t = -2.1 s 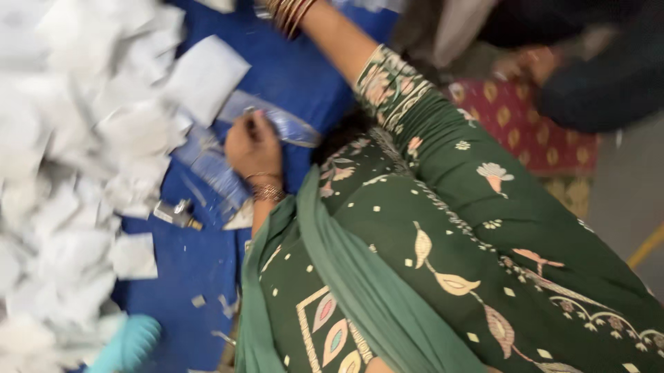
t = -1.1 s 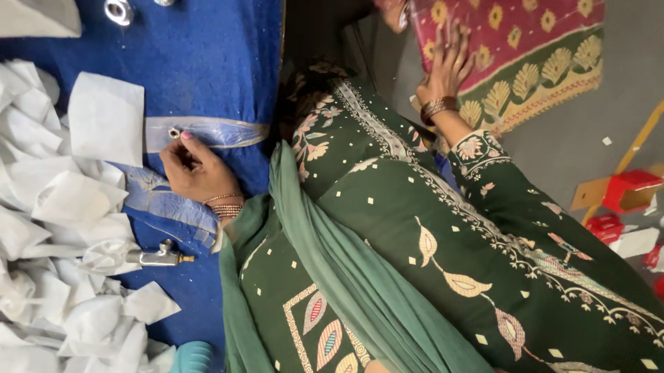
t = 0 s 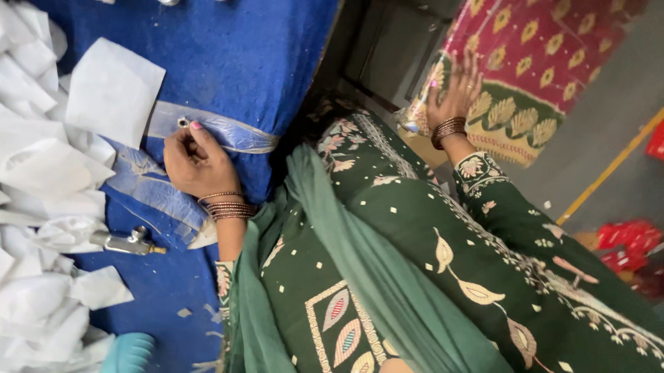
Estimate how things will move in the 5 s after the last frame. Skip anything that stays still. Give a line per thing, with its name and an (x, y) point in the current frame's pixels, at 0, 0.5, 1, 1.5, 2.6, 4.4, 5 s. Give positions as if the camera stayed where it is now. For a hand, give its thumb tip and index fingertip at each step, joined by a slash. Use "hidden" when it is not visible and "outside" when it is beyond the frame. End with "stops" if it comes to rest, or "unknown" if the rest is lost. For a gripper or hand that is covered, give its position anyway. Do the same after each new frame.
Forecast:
stool with red and green patterned cushion: (524, 67) (533, 52) (535, 36) hidden (544, 33) (478, 102) (471, 123)
left hand: (195, 123)/(196, 135) (208, 121)/(199, 125) (276, 185)/(257, 179) (262, 194)/(253, 191) (309, 141)/(282, 110) unknown
right hand: (434, 73)/(458, 40) (457, 61)/(481, 26) (487, 85)/(503, 49) unknown

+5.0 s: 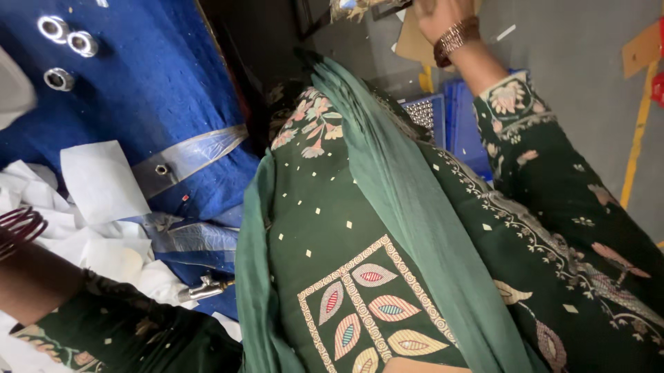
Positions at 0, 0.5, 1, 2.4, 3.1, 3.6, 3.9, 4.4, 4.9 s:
small white pouch: hidden hidden (249, 43) outside outside outside outside outside outside
small crumpled white wad: hidden hidden hidden hidden hidden (258, 51) (235, 46) (192, 63) hidden

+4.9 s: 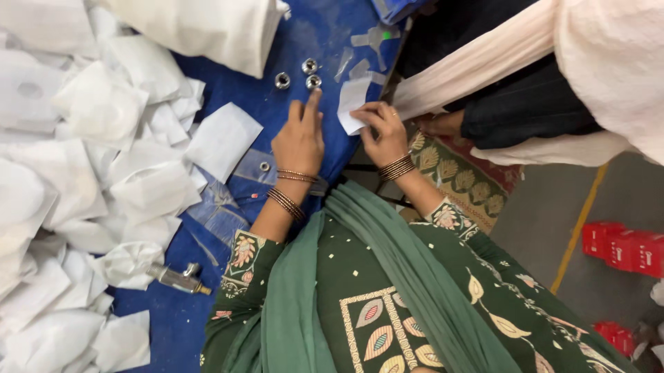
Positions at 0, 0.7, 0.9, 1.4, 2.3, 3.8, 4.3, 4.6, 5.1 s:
small white pouch: (354, 105) (365, 110) (371, 104) (372, 99) (392, 85) (379, 86) (380, 88) (383, 93) (382, 96)
chrome cylindrical fitting: (313, 82) (307, 89) (329, 105) (357, 133) (348, 111) (365, 145) stops
left hand: (319, 114)/(318, 92) (309, 98)/(307, 90) (329, 111)/(326, 106) (360, 135)/(357, 120) (339, 112)/(332, 109) (361, 144)/(356, 144) stops
right hand: (364, 126)/(353, 114) (366, 118)/(361, 109) (373, 117)/(366, 110) (372, 111)/(356, 99) (393, 98)/(374, 77) (383, 100)/(377, 102) (386, 106)/(381, 106) (387, 109)/(383, 109) (384, 107)/(379, 112)

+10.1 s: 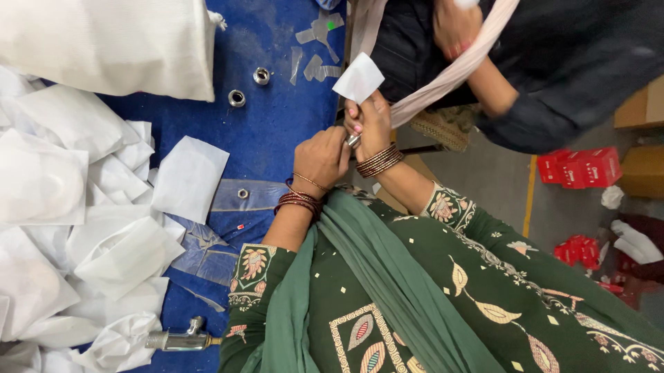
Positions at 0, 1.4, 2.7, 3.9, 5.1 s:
small white pouch: (359, 79) (282, 64) (309, 35) (340, 44) (335, 61)
chrome cylindrical fitting: (353, 140) (290, 132) (332, 61) hidden hidden
left hand: (348, 142)/(343, 137) (292, 127)/(297, 136) (330, 68)/(321, 65) (329, 78)/(317, 74) (326, 65)/(318, 48)
right hand: (359, 92)/(352, 89) (302, 86)/(293, 71) (334, 57)/(315, 45) (338, 79)/(318, 64) (353, 62)/(347, 46)

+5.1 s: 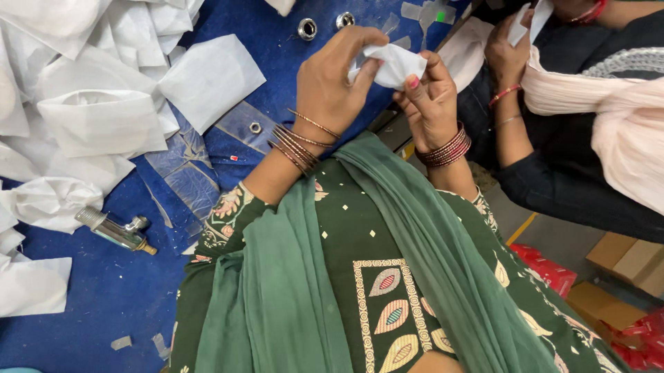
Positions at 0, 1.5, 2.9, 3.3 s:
small white pouch: (394, 65) (427, 86) hidden hidden
small crumpled white wad: (354, 73) (380, 110) hidden (436, 10)
left hand: (382, 65)/(385, 42) (415, 100)/(420, 83) outside outside
right hand: (411, 76)/(415, 55) (433, 99)/(435, 68) outside (395, 14)/outside

